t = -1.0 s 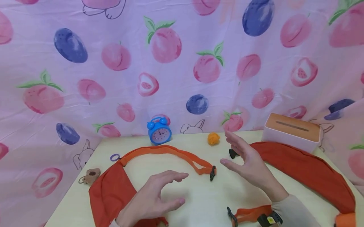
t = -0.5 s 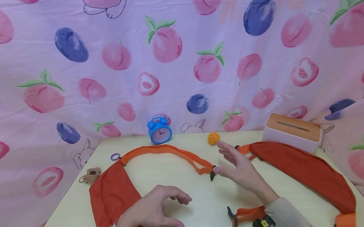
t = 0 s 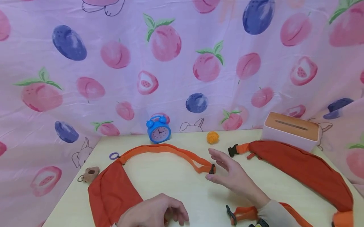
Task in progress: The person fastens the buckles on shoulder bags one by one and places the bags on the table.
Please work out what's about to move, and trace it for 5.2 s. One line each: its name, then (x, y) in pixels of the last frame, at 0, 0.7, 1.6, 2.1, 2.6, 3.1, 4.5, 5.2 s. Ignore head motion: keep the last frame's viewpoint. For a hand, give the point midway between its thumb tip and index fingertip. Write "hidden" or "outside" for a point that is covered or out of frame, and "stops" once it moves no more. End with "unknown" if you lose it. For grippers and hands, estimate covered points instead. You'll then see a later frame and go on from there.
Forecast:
orange-red shoulder bag: (112, 194) (112, 194) (113, 193) (117, 191) (125, 188) (126, 188) (131, 184) (133, 184)
left hand: (183, 216) (180, 220) (180, 201) (186, 177) (190, 161) (192, 166) (192, 160) (191, 162)
right hand: (205, 158) (205, 168) (208, 162) (209, 157) (213, 151) (211, 152) (202, 161) (203, 162)

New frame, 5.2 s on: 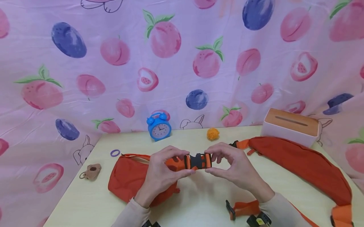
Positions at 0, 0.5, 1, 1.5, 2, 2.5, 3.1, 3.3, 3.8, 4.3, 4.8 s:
orange-red shoulder bag: (135, 180) (135, 180) (136, 180) (136, 180) (137, 181) (146, 187) stops
left hand: (192, 158) (192, 159) (192, 160) (193, 161) (194, 165) (196, 165) (213, 172) (220, 177) (233, 192) (235, 196) (233, 200)
right hand: (204, 158) (203, 159) (202, 160) (203, 159) (210, 150) (219, 141) (234, 128) (237, 125) (234, 126) (232, 137) (231, 145)

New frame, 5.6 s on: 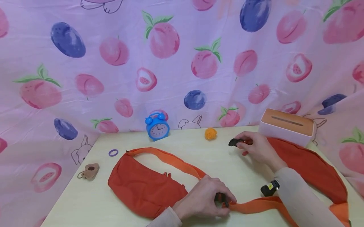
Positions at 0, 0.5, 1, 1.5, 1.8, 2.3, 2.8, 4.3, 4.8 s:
orange-red shoulder bag: (306, 166) (313, 170) (317, 173) (315, 173) (314, 173) (313, 172) (312, 172) (306, 173) (306, 174)
left hand: (230, 198) (230, 195) (225, 178) (222, 167) (219, 159) (218, 157) (217, 155) (219, 151) (220, 151)
right hand: (231, 141) (236, 139) (239, 143) (236, 147) (236, 143) (236, 144) (235, 145) (230, 147) (229, 149)

